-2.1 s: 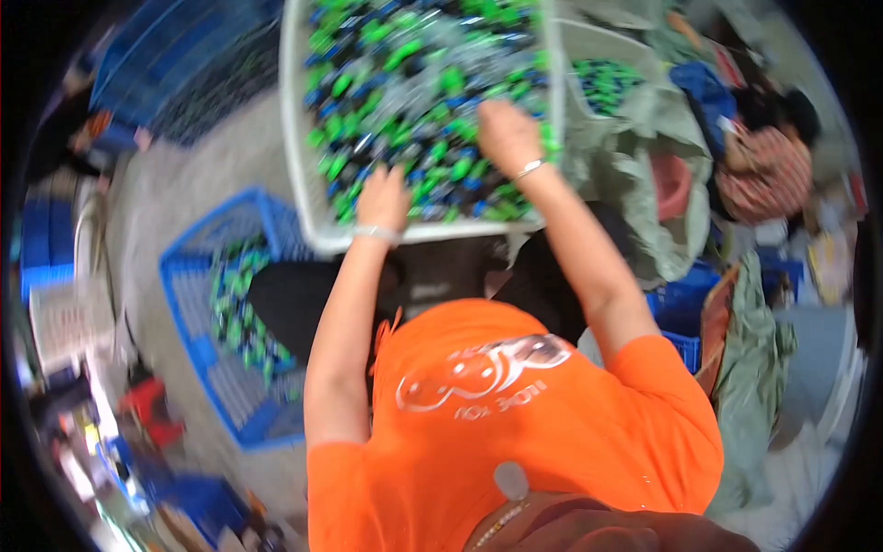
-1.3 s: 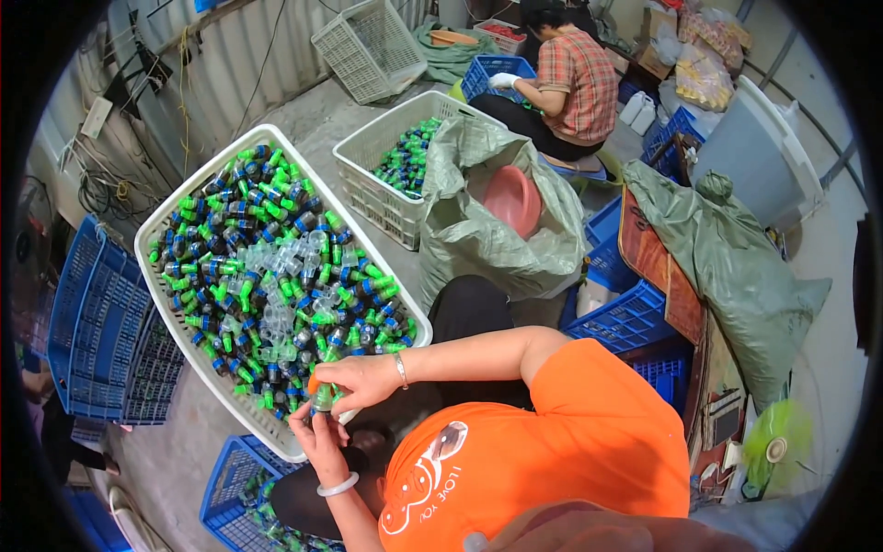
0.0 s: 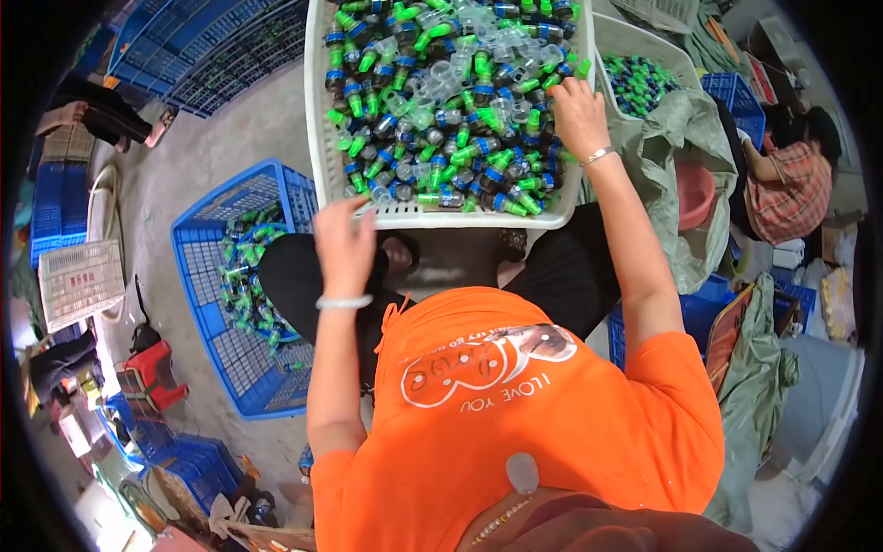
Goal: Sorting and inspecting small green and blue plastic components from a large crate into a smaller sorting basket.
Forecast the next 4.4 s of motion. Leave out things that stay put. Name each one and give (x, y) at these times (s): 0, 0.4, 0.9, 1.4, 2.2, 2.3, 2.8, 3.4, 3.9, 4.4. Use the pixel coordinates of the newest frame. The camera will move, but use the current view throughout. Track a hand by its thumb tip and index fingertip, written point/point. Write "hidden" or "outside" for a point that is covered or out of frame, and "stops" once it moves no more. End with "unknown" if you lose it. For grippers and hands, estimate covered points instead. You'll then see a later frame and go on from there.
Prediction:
small dark bottle with green tip: hidden hidden (419, 169) (431, 183) (428, 214) (420, 223) (255, 246) hidden hidden hidden
clear plastic cap: hidden (515, 121) (478, 126) (429, 162) (445, 210) (434, 219) (265, 237) hidden hidden hidden
small dark bottle with green tip: hidden hidden hidden hidden hidden hidden hidden hidden (424, 185) (418, 215)
clear plastic cap: hidden hidden hidden hidden hidden hidden hidden (467, 158) (440, 185) (429, 209)
left hand: (369, 214)/(363, 202) (466, 156)/(459, 139) (407, 157)/(421, 139) (427, 164)/(415, 166) (410, 187)/(411, 181) (401, 200)/(404, 188) (269, 244)/(255, 237) (408, 159)/(404, 141) (427, 200)/(415, 180) (418, 236)/(407, 210)
right hand: (560, 106)/(552, 92) (521, 110)/(521, 101) (478, 124)/(481, 134) (427, 155)/(431, 157) (436, 226)/(444, 208) (430, 236)/(437, 220) (430, 122)/(434, 104) (461, 166)/(457, 142) (441, 188)/(439, 171) (426, 218)/(431, 206)

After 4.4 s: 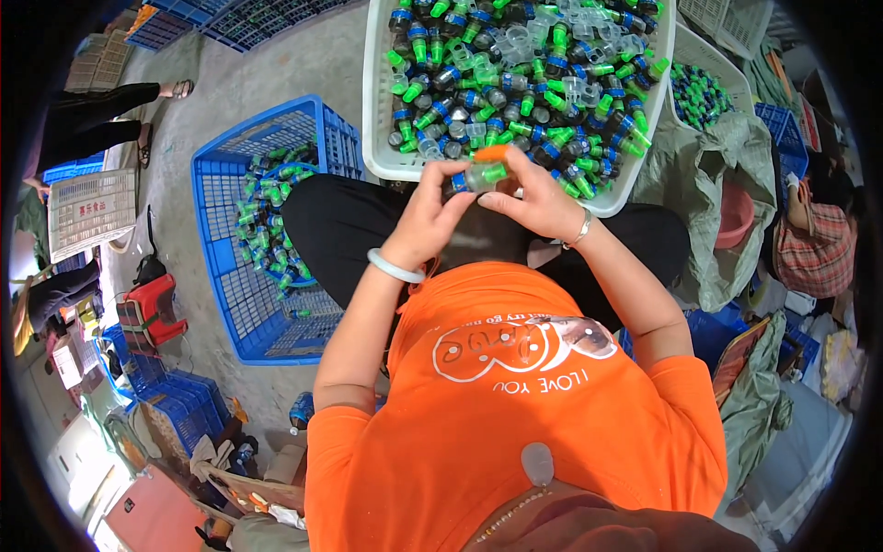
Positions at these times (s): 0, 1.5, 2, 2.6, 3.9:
small dark bottle with green tip: hidden (425, 105) (443, 156) (451, 171) hidden
clear plastic cap: hidden (486, 112) (458, 157) (461, 175) hidden
left hand: (470, 200)/(463, 170) (435, 103)/(430, 98) (430, 131)/(430, 122) (447, 152)/(445, 127) (454, 95)/(438, 78)
right hand: (487, 182)/(491, 171) (484, 126)/(493, 94) (458, 171)/(452, 138) (457, 190)/(459, 185) (489, 89)/(504, 71)

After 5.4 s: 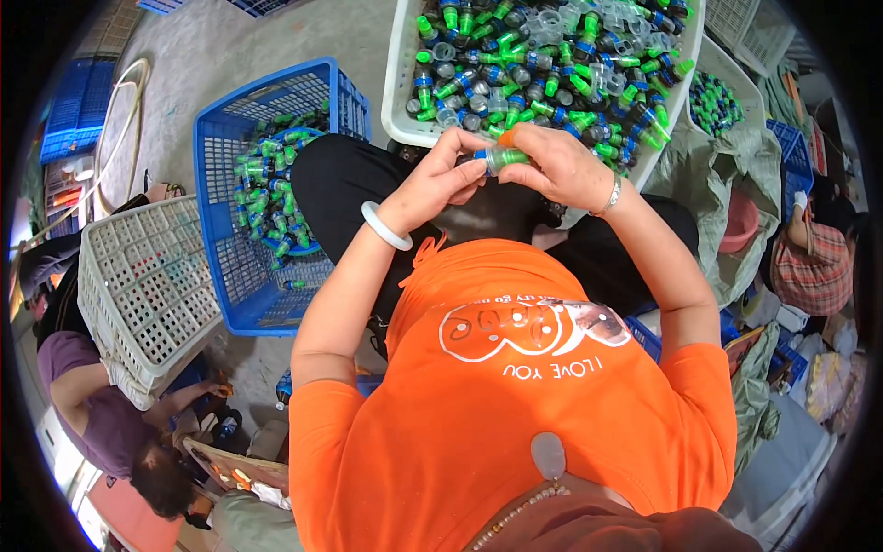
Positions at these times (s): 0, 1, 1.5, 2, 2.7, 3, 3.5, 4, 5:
small dark bottle with green tip: (493, 160) (471, 170) (295, 144) hidden hidden hidden hidden hidden hidden
clear plastic cap: (508, 159) (484, 170) (307, 132) hidden hidden hidden hidden hidden hidden
small dark bottle with green tip: hidden hidden hidden hidden (490, 113) (486, 127) (468, 152) hidden hidden
clear plastic cap: hidden hidden hidden (499, 106) (512, 108) (509, 129) (483, 150) hidden hidden
left hand: (481, 169)/(484, 152) (464, 179)/(466, 165) (302, 146)/(286, 139) (447, 87)/(449, 77) (475, 119)/(476, 106) (483, 141)/(485, 120) (472, 168)/(472, 135) (296, 157)/(284, 144) (470, 96)/(463, 75)
right hand: (504, 172)/(505, 142) (476, 187)/(484, 151) (481, 110)/(491, 83) (489, 116)/(496, 90) (514, 114)/(513, 93) (512, 135)/(513, 110) (487, 144)/(485, 157) (547, 27)/(559, 12) (533, 121)/(538, 95)

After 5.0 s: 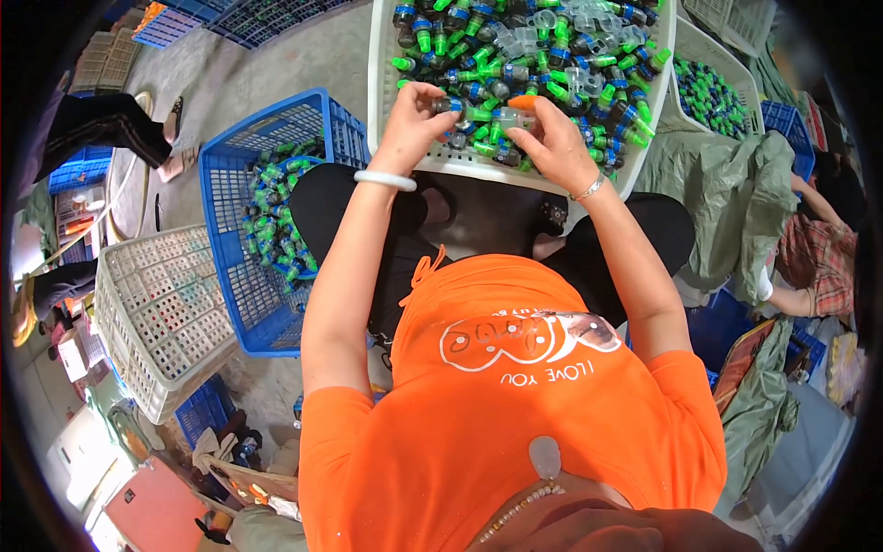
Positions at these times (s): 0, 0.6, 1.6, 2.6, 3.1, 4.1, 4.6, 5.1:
small dark bottle with green tip: (459, 109) (495, 133) (482, 170) hidden hidden hidden hidden hidden
clear plastic cap: (513, 119) (514, 131) (500, 167) hidden hidden hidden hidden hidden
small dark bottle with green tip: hidden hidden hidden hidden hidden hidden (449, 134) (464, 157)
clear plastic cap: hidden hidden hidden hidden hidden (500, 123) (477, 136) (484, 152)
left hand: (451, 113)/(443, 93) (490, 148)/(485, 119) (473, 183)/(472, 150) (383, 103)/(384, 85) (422, 66)/(427, 58) (425, 128)/(425, 122) (432, 135)/(423, 118) (459, 172)/(453, 146)
right hand: (511, 131)/(515, 105) (507, 139)/(499, 118) (490, 193)/(489, 155) (376, 269)/(367, 241) (369, 242)/(368, 234) (501, 133)/(508, 116) (488, 147)/(486, 123) (490, 146)/(480, 136)

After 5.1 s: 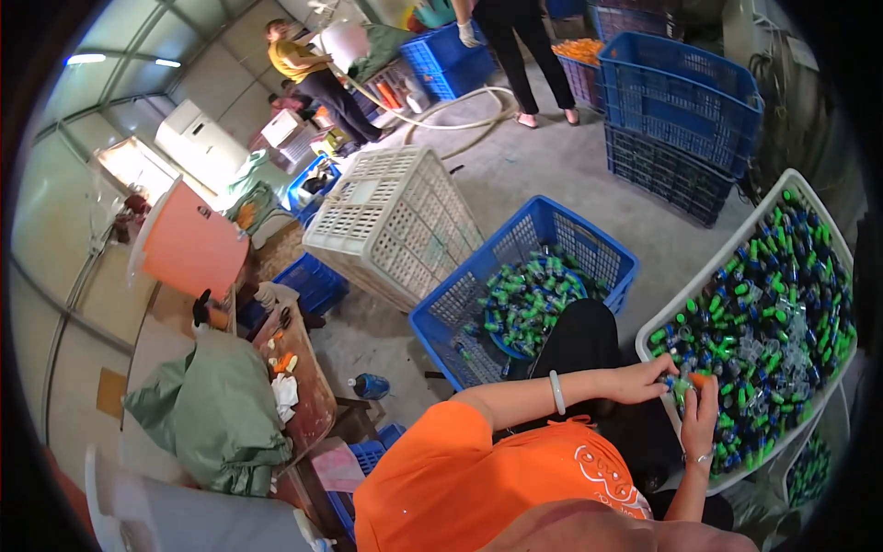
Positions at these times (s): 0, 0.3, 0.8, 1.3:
small dark bottle with green tip: (673, 382) (668, 383) (660, 397) (650, 406)
clear plastic cap: (684, 389) (675, 389) (668, 403) (661, 411)
left hand: (663, 388)/(673, 371) (664, 391)/(674, 369) (648, 406)/(661, 385) (640, 414)/(658, 391)
right hand: (690, 389)/(691, 379) (685, 388)/(678, 386) (662, 404)/(672, 390) (645, 417)/(654, 398)

